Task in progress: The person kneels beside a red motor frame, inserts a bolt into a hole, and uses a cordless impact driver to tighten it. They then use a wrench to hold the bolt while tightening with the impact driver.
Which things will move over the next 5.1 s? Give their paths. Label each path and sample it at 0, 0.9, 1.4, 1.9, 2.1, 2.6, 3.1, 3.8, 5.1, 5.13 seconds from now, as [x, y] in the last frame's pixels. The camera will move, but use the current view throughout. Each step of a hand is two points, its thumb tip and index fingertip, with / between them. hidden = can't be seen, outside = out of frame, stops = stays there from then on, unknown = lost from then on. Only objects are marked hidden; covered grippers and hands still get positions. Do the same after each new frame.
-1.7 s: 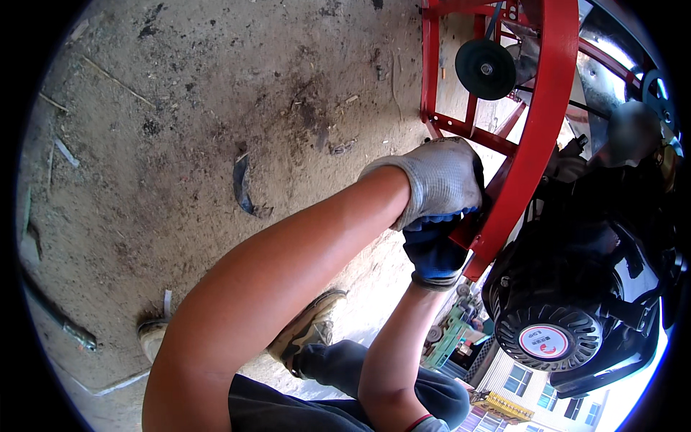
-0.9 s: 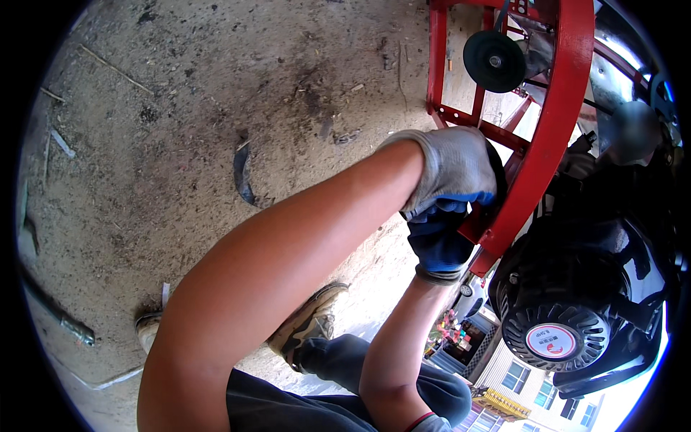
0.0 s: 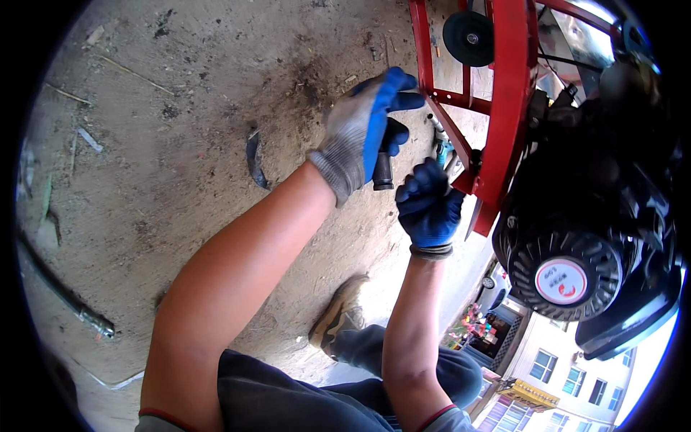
teal cordless impact driver: [443, 146] [443, 146] [443, 146] [443, 146] [443, 146] [434, 168] [451, 249] [390, 251] [439, 275] [436, 277]
ball-peen hammer: hidden hidden [477, 195] [466, 174] [455, 176] [450, 188] stops
silver combination wrench: hidden hidden hidden hidden [450, 197] [450, 197] [450, 197] [450, 197] [436, 176] [436, 175]
dark deep socket: [382, 171] [434, 207] [411, 216] hidden hidden hidden [442, 191] [447, 212] [448, 236] [447, 237]
gray steel deep socket: hidden hidden [430, 122] [430, 122] [430, 116] [423, 127] [423, 169] stops
left hand: [397, 73]/[413, 87] [422, 133]/[433, 118] [423, 209]/[406, 214] [428, 138]/[432, 121] [423, 124]/[423, 108] [418, 131]/[417, 117] [455, 174]/[448, 185] [454, 199]/[452, 211] [421, 185]/[420, 174] [421, 186]/[417, 177]
right hand: [465, 185]/[430, 171] [440, 220]/[430, 211] [413, 228]/[405, 210] [436, 176]/[442, 163] [441, 191]/[439, 182] [434, 177]/[431, 171] [454, 246]/[451, 237] [421, 256]/[424, 246] [434, 269]/[430, 260] [434, 270]/[430, 260]

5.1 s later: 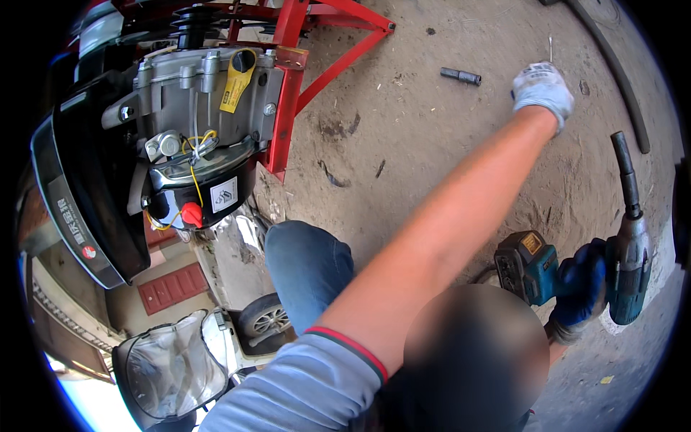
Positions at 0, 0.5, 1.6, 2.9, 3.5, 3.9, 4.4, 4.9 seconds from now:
teal cordless impact driver: [588, 275] [431, 252] [333, 222] [333, 218] [339, 224] [365, 232] [349, 225] [375, 241]
silver combination wrench: [551, 54] [370, 191] [277, 188] [278, 133] [287, 130] [319, 161] [323, 152] [336, 159]
dark deep socket: [624, 164] [359, 171] [315, 143] [302, 169] [305, 156] [332, 137] [312, 153] [322, 151]
left hand: [550, 89]/[540, 79] [365, 210]/[362, 213] [280, 197]/[290, 185] [295, 151]/[302, 131] [284, 164]/[291, 151] [296, 167]/[299, 162] [300, 168]/[309, 163] [310, 166]/[318, 160]
right hand: [597, 256]/[600, 232] [423, 252]/[424, 233] [347, 191]/[350, 178] [335, 218]/[340, 200] [345, 219]/[347, 201] [372, 215]/[383, 176] [394, 224]/[395, 195] [388, 218]/[416, 188]

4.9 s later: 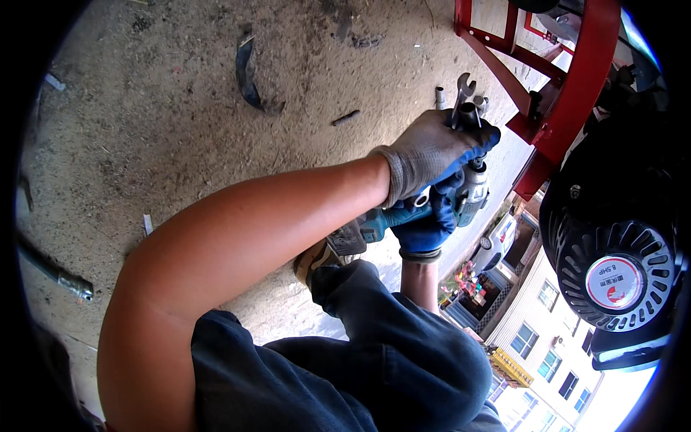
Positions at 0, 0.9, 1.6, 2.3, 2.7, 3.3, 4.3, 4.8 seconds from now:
teal cordless impact driver: [416, 213] [403, 220] [416, 222] [408, 212] [413, 212] [417, 210] [411, 208] [417, 202]
silver combination wrench: [451, 124] [409, 102] [419, 97] [465, 111] hidden hidden hidden hidden
dark deep socket: [470, 119] [443, 99] [451, 97] [492, 120] [512, 152] [509, 150] [506, 139] [510, 141]
left hand: [484, 143]/[486, 143] [454, 107]/[459, 106] [459, 112]/[468, 112] [485, 145]/[476, 134] [494, 73]/[482, 57] [502, 82]/[510, 84] [478, 94]/[475, 86] [488, 87]/[476, 75]
right hand: [453, 197]/[435, 168] [442, 191]/[426, 189] [446, 192]/[431, 194] [454, 194]/[435, 174] [470, 204]/[457, 184] [469, 197]/[456, 178] [467, 196]/[453, 173] [473, 192]/[458, 173]

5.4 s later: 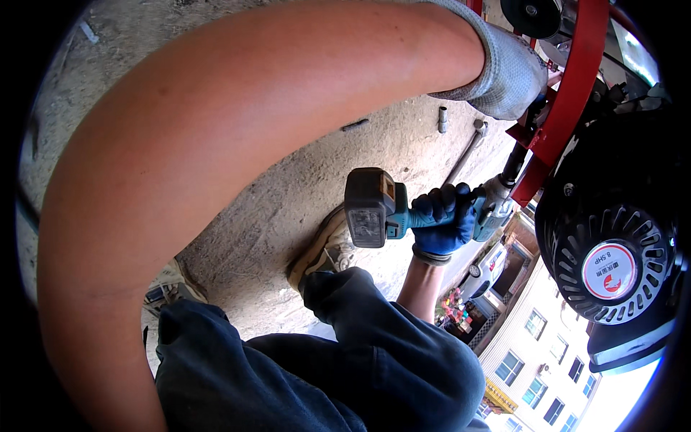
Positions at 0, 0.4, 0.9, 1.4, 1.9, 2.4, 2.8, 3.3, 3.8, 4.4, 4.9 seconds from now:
left hand: [497, 96]/[490, 86] [499, 93]/[494, 85] [502, 93]/[498, 86] [506, 95]/[504, 90] [510, 94]/[508, 89] [511, 88]/[511, 83] [514, 81]/[516, 79] [492, 84]/[505, 83] [502, 87]/[508, 84] [499, 85]/[505, 83] [496, 71]/[501, 65]

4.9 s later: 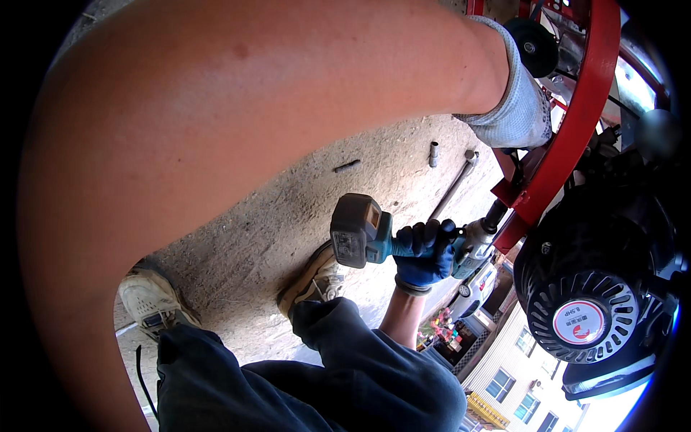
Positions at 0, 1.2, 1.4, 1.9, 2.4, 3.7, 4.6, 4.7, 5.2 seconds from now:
silver combination wrench: hidden hidden [520, 151] [513, 133] [507, 155] hidden hidden hidden hidden
dark deep socket: [494, 215] [494, 214] [496, 216] [492, 217] [495, 229] [491, 231] stops
left hand: [489, 127]/[495, 119] [516, 114]/[517, 99] [496, 113]/[501, 98] [474, 111]/[477, 97] [513, 124]/[511, 111] [507, 138]/[504, 132] [535, 165]/[540, 160] [537, 165]/[542, 160] [546, 155]/[543, 142]

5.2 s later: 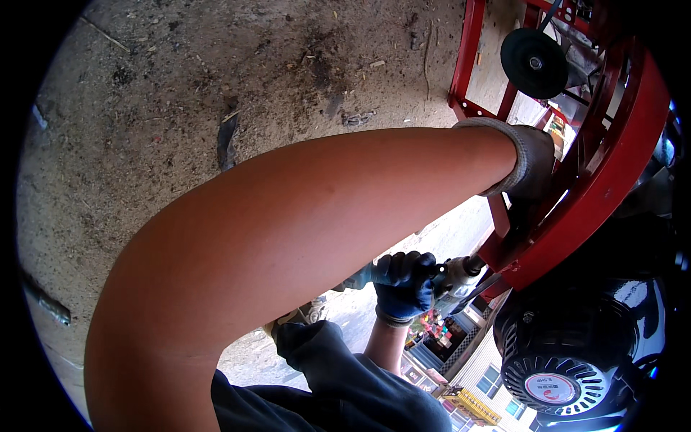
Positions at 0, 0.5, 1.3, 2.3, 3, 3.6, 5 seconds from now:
teal cordless impact driver: [389, 274] [435, 281] [438, 281] [436, 279] [435, 279] [423, 276] [383, 311]
dark deep socket: [474, 265] [474, 265] [472, 267] [473, 269] [473, 270] [472, 268] [421, 304]
left hand: [539, 188]/[537, 170] [531, 187]/[528, 174] [533, 187]/[528, 177] [533, 190]/[527, 182] [535, 185]/[528, 181] [538, 181]/[531, 180] [577, 100]/[545, 107]
right hand: [430, 283]/[423, 266] [431, 284]/[421, 268] [432, 283]/[424, 266] [428, 283]/[423, 269] [430, 279]/[426, 266] [426, 283]/[427, 264] [399, 313]/[400, 308]

